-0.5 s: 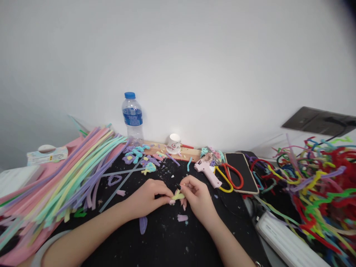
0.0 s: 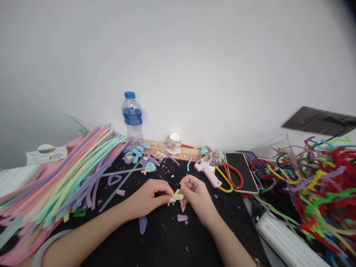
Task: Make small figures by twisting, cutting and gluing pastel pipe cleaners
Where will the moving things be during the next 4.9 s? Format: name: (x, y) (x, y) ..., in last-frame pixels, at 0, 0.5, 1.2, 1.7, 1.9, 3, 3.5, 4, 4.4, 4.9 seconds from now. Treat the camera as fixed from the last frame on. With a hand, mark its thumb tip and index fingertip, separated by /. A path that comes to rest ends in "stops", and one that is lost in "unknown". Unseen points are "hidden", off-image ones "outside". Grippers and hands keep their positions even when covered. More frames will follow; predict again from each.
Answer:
short yellow pipe cleaner: (177, 197) (172, 182) (176, 200) (176, 191) (174, 187) (171, 184) (175, 184) (167, 191) (156, 210) (156, 209)
left hand: (174, 197)/(173, 204) (170, 184)/(169, 190) (173, 199)/(176, 204) (173, 193)/(174, 195) (171, 189)/(173, 192) (167, 176)/(174, 191) (170, 185)/(167, 197) (172, 182)/(174, 195) (175, 197)/(170, 203) (173, 199)/(170, 201)
right hand: (178, 184)/(182, 188) (180, 186)/(181, 195) (178, 188)/(183, 195) (180, 183)/(182, 193) (180, 184)/(182, 197) (186, 180)/(187, 190) (188, 179)/(187, 189) (182, 185)/(181, 196) (176, 190)/(177, 202) (175, 191)/(177, 204)

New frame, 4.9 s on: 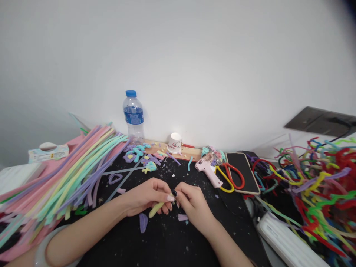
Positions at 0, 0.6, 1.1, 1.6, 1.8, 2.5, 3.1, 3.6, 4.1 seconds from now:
short yellow pipe cleaner: (157, 208) (172, 200) (179, 181) (168, 176) (169, 175) (166, 165) (165, 166) (166, 169) (166, 169)
pink hot glue gun: (207, 169) (207, 169) (207, 169) (207, 169) (207, 170) (218, 158) (207, 172) (205, 175) (198, 178)
left hand: (174, 198)/(171, 200) (174, 199)/(170, 203) (174, 192)/(177, 177) (172, 182)/(172, 188) (173, 180)/(169, 189) (164, 172)/(164, 179) (165, 171)/(166, 177) (165, 171)/(162, 182) (166, 171)/(162, 182)
right hand: (176, 191)/(178, 204) (177, 192)/(183, 204) (189, 177)/(191, 187) (188, 181)/(189, 187) (204, 172)/(206, 164) (212, 166)/(212, 162) (195, 175)/(196, 177) (193, 180)/(192, 183) (188, 184)/(186, 184)

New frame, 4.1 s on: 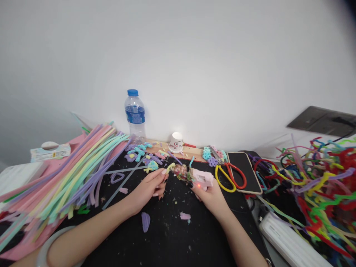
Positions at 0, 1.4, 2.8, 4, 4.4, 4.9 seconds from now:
short yellow pipe cleaner: (169, 168) (167, 167) (167, 170) (177, 182) (176, 182) (177, 185)
pink hot glue gun: (200, 177) (203, 176) (196, 177) (197, 170) stops
left hand: (169, 171)/(164, 182) (162, 170)/(162, 179) (160, 172)/(163, 174) (169, 182)/(172, 186) (169, 182)/(172, 186) (170, 185)/(174, 186)
right hand: (190, 183)/(188, 184) (193, 181)/(192, 180) (191, 184)/(196, 191) (201, 178)/(202, 163) (189, 184)/(184, 177) (188, 186)/(184, 186)

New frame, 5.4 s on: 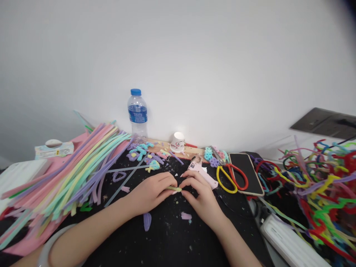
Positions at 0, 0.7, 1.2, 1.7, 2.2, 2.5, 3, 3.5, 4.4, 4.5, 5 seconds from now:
short yellow pipe cleaner: (175, 189) (175, 190) (175, 190) (176, 191) (176, 191) (175, 191) (176, 192) (176, 191) (179, 179) stops
left hand: (174, 190)/(176, 191) (173, 188)/(175, 193) (174, 189)/(176, 192) (174, 189)/(177, 193) (173, 190)/(176, 194) (173, 190)/(175, 195) (173, 191)/(176, 196) (172, 190)/(175, 195) (170, 176)/(170, 177) stops
right hand: (185, 191)/(181, 191) (185, 191)/(181, 190) (184, 191)/(181, 191) (184, 192)/(180, 192) (184, 192)/(179, 192) (184, 193)/(179, 193) (184, 194)/(179, 193) (184, 194)/(180, 192) (189, 184)/(190, 181) (189, 184)/(190, 179) (191, 178)/(190, 189)

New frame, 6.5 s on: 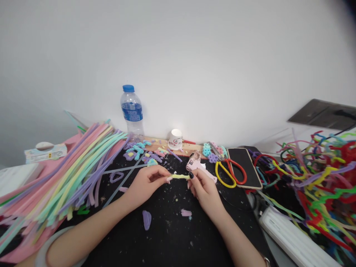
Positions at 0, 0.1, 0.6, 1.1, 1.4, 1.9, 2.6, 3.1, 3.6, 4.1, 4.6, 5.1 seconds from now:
short yellow pipe cleaner: (180, 177) (180, 177) (181, 178) (182, 179) (182, 179) (182, 179) (177, 187) (175, 182) (176, 184) (175, 184) (176, 182) (177, 186)
left hand: (169, 178)/(170, 179) (169, 178)/(170, 179) (169, 180)/(170, 182) (170, 181)/(170, 183) (170, 180)/(170, 184) (170, 182)/(170, 185) (173, 188)/(175, 193) (171, 183)/(176, 184) (172, 186)/(176, 188) (173, 186)/(176, 189) (173, 184)/(173, 189) (175, 188)/(174, 193)
right hand: (190, 174)/(190, 184) (191, 174)/(191, 185) (191, 173)/(192, 183) (192, 172)/(193, 185) (193, 172)/(193, 186) (194, 172)/(194, 186) (184, 183)/(180, 192) (186, 183)/(181, 182) (184, 187)/(178, 188) (182, 186)/(179, 190) (183, 188)/(177, 188) (182, 189)/(178, 192)

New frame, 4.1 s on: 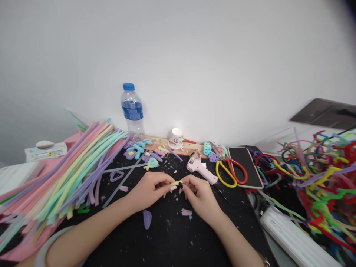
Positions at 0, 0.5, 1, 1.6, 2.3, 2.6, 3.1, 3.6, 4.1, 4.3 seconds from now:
left hand: (174, 186)/(176, 189) (173, 183)/(174, 188) (176, 187)/(175, 192) (175, 186)/(175, 185) (169, 177)/(173, 170) (164, 169)/(167, 167) (167, 178)/(171, 179) (164, 170)/(168, 169) (138, 149)/(140, 145) (121, 148)/(116, 141)
right hand: (183, 185)/(179, 189) (184, 187)/(177, 188) (182, 188)/(178, 192) (185, 183)/(184, 190) (202, 169)/(201, 176) (210, 168)/(209, 180) (212, 167)/(212, 178) (202, 169)/(203, 176) (215, 167)/(215, 168) (217, 166)/(216, 160)

